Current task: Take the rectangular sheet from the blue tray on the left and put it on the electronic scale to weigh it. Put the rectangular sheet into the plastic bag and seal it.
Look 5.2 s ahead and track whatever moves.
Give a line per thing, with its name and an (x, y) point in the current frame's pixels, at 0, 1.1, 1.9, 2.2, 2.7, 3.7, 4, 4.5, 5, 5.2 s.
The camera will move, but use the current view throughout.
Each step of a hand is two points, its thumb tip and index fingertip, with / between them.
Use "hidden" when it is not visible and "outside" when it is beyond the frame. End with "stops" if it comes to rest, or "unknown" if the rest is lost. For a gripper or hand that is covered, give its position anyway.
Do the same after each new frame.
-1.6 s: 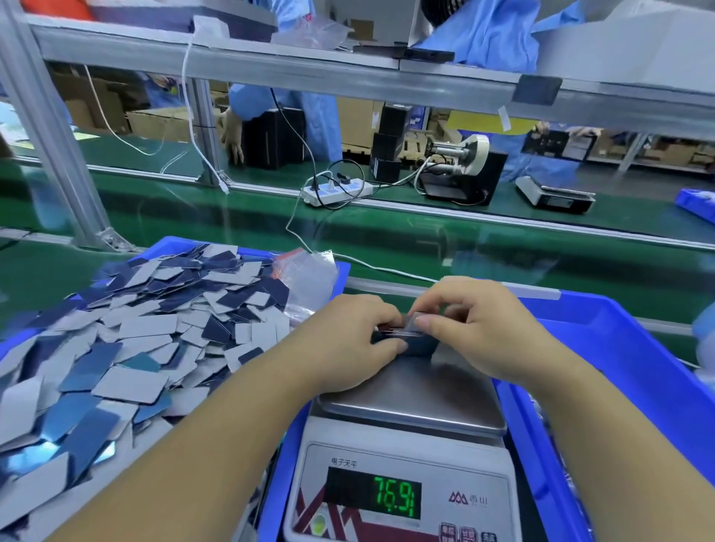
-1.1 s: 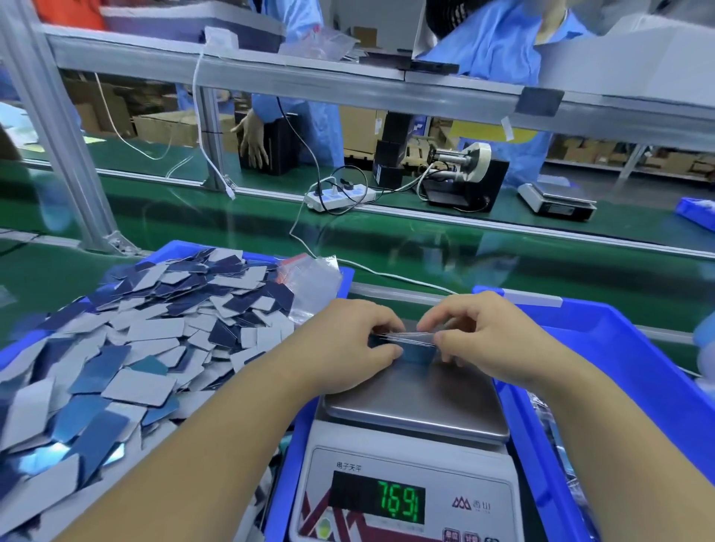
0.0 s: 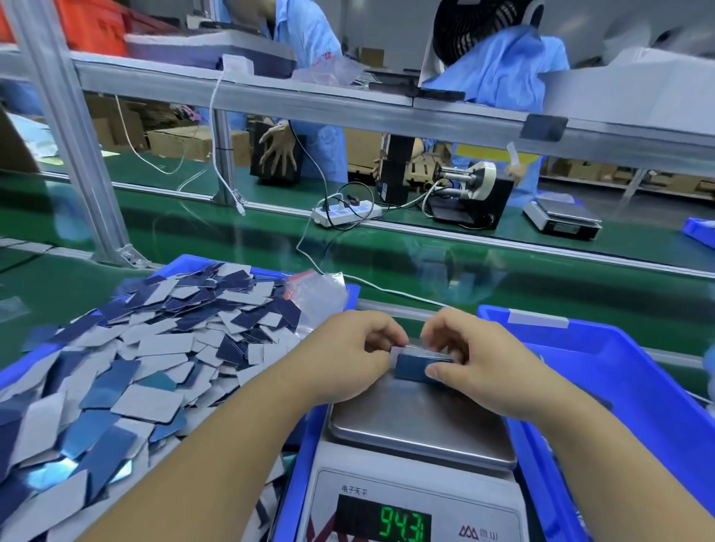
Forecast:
stack of blue and grey rectangular sheets: (420, 364) (409, 365) (412, 307) (409, 314) (408, 341) (407, 312) (405, 310) (411, 302) (405, 307) (402, 306)
small clear zip bag: hidden (312, 314) (381, 285) (369, 289) (338, 287) (348, 292) (349, 288) (357, 286) (365, 281) (372, 278)
left hand: (384, 352)/(406, 346) (285, 317)/(296, 325) (392, 305)/(370, 298) (396, 330)/(402, 325) (372, 285)/(356, 301) (370, 290)/(381, 293) (374, 283)/(384, 295) (384, 289)/(386, 296) (394, 310)/(395, 295) (395, 315)/(396, 293)
right hand: (424, 367)/(421, 343) (412, 366)/(408, 363) (414, 317)/(415, 306) (412, 325)/(413, 309) (410, 347)/(408, 335) (409, 321)/(399, 304) (406, 321)/(397, 298) (412, 313)/(408, 290) (400, 322)/(393, 295) (400, 323)/(399, 290)

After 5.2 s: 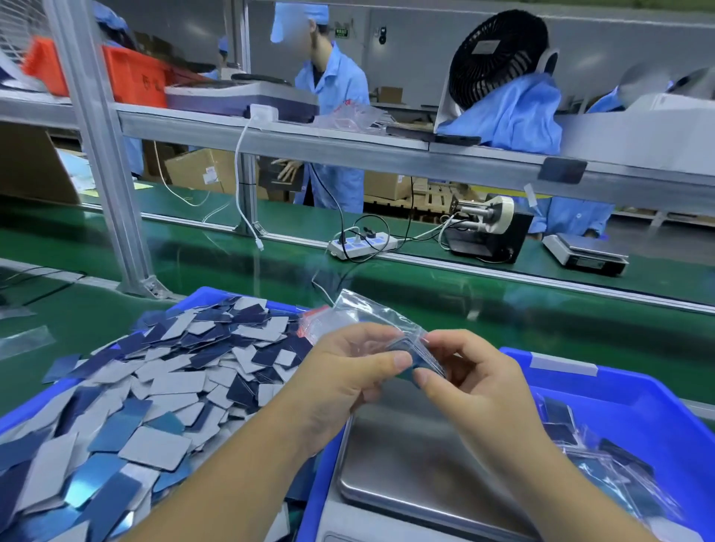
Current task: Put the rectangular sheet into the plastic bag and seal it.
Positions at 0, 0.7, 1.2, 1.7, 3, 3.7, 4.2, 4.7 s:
stack of blue and grey rectangular sheets: (417, 356) (415, 354) (403, 346) (398, 343) (424, 354) stops
small clear zip bag: (385, 325) (398, 324) (395, 324) (396, 329) (421, 355) (422, 355) (426, 356) (428, 352)
left hand: (409, 365)/(411, 342) (420, 364)/(433, 356) (418, 361)/(429, 356) (422, 360)/(431, 345) (406, 345)/(425, 334) (413, 371)/(417, 331) (406, 355)/(416, 346) (407, 365)/(410, 343)
right hand: (414, 374)/(414, 340) (415, 378)/(426, 351) (430, 371)/(432, 351) (421, 370)/(428, 352) (444, 352)/(458, 356) (448, 342)/(453, 353) (449, 338)/(458, 351) (459, 337)/(459, 343)

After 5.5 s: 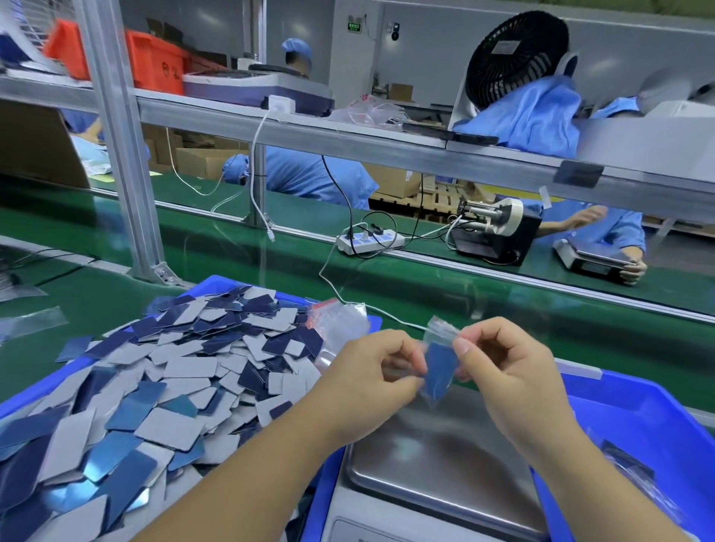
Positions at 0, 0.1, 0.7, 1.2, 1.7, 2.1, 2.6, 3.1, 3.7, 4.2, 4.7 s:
stack of blue and grey rectangular sheets: (439, 370) (433, 375) (423, 388) (425, 394) (423, 401) (422, 404) (427, 397) (426, 407) (435, 427) stops
small clear zip bag: (439, 360) (433, 364) (423, 378) (424, 384) (422, 390) (421, 393) (426, 387) (424, 398) (431, 421) stops
left hand: (419, 378)/(424, 371) (422, 380)/(415, 356) (423, 358)/(422, 355) (408, 359)/(410, 360) (420, 362)/(416, 366) (425, 367)/(423, 370) (420, 363)/(421, 368) (430, 371)/(427, 371) (412, 352)/(417, 361) (404, 341)/(409, 368) (404, 346)/(410, 370)
right hand: (454, 343)/(458, 351) (450, 349)/(451, 354) (443, 356)/(454, 339) (446, 360)/(457, 348) (440, 366)/(451, 356) (431, 368)/(445, 359) (442, 365)/(470, 358) (434, 367)/(438, 376) (445, 368)/(442, 374) (440, 374)/(442, 382) (410, 405)/(425, 373)

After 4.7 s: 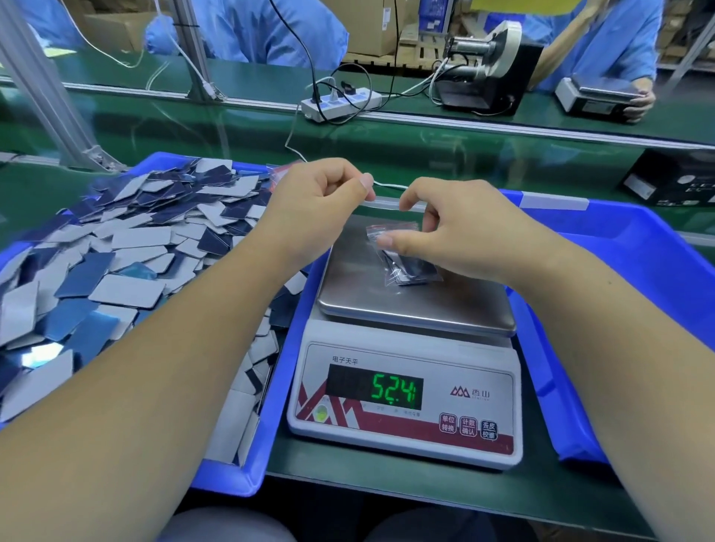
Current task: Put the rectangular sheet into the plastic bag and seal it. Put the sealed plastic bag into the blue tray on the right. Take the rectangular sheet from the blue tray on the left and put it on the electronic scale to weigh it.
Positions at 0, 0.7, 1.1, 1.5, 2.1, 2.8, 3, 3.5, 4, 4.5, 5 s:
stack of blue and grey rectangular sheets: (409, 264) (589, 253) hidden hidden hidden hidden hidden hidden hidden hidden hidden
small clear zip bag: (404, 258) (586, 250) hidden hidden hidden hidden hidden hidden hidden hidden hidden
bunch of blue and grey rectangular sheets: hidden hidden hidden hidden (267, 261) (252, 283) (240, 252) (258, 189) (413, 203) (422, 266) (426, 262)
left hand: (367, 176)/(375, 200) (355, 187)/(363, 196) (310, 88)/(325, 120) (210, 163)/(214, 190) (206, 149)/(216, 176) (208, 151)/(219, 177) (203, 147)/(211, 175) (242, 179)/(256, 172) (401, 216)/(398, 154) (404, 229)/(401, 224) (364, 199)/(384, 204)
right hand: (377, 234)/(396, 210) (576, 229)/(586, 238) (523, 216)/(517, 225) (286, 241)/(292, 240) (255, 288)/(232, 230) (243, 302)/(240, 271) (233, 262)/(253, 248) (258, 181)/(257, 172) (405, 199)/(405, 157) (420, 240)/(436, 243) (442, 218)/(444, 224)

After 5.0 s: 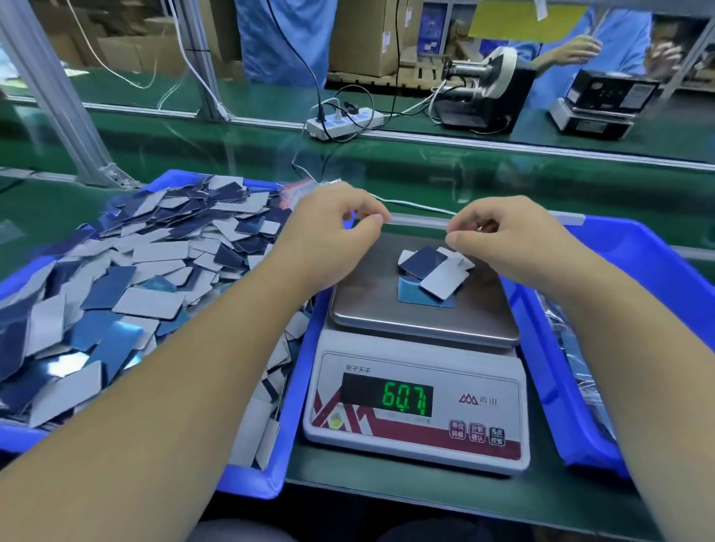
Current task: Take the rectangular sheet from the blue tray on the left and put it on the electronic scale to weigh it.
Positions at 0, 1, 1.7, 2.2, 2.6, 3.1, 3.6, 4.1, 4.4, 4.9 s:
bunch of blue and grey rectangular sheets: (432, 275) (427, 285) (422, 267) (424, 264) (421, 275) (427, 271) (428, 268) (422, 259) (422, 254) (417, 253)
single dark blue rectangular sheet: (422, 263) (421, 269) (421, 231) (409, 195) hidden hidden hidden hidden hidden hidden
left hand: (374, 216)/(393, 221) (411, 254)/(416, 256) (409, 235)/(408, 225) (390, 192)/(394, 176) (299, 218)/(292, 237) (437, 268)/(417, 233) (441, 298)/(419, 256) (437, 294)/(422, 238) (427, 275)/(416, 233) (415, 260)/(419, 248)
right hand: (447, 233)/(449, 239) (428, 255)/(432, 245) (424, 271)/(421, 238) (429, 263)/(430, 226) (429, 269)/(426, 261) (427, 277)/(439, 257) (425, 293)/(434, 265) (416, 287)/(428, 247) (411, 267)/(431, 234) (409, 262)/(414, 242)

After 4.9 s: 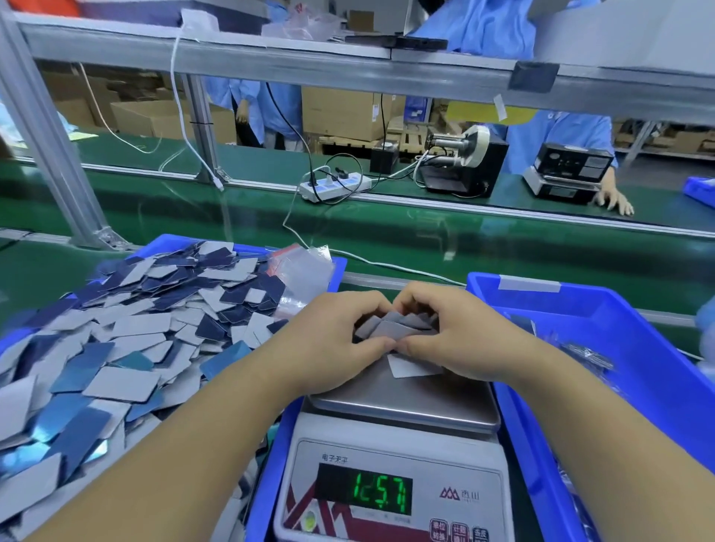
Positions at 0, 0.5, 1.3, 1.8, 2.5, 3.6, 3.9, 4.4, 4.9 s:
bunch of blue and grey rectangular sheets: (397, 330) (389, 334) (388, 324) (395, 322) (421, 356) (420, 325) (405, 326) (393, 333) (395, 341)
left hand: (394, 338)/(397, 326) (377, 334)/(389, 318) (369, 321)/(403, 293) (355, 316)/(394, 250) (411, 376)/(401, 349) (374, 317)/(391, 320) (357, 316)/(391, 317) (379, 333)/(392, 317) (387, 330)/(394, 316)
right hand: (389, 340)/(393, 320) (399, 340)/(391, 327) (385, 335)/(382, 321) (393, 322)/(395, 322) (427, 362)/(421, 354) (433, 330)/(419, 330) (406, 333)/(406, 325) (390, 340)/(380, 325) (396, 347)/(397, 332)

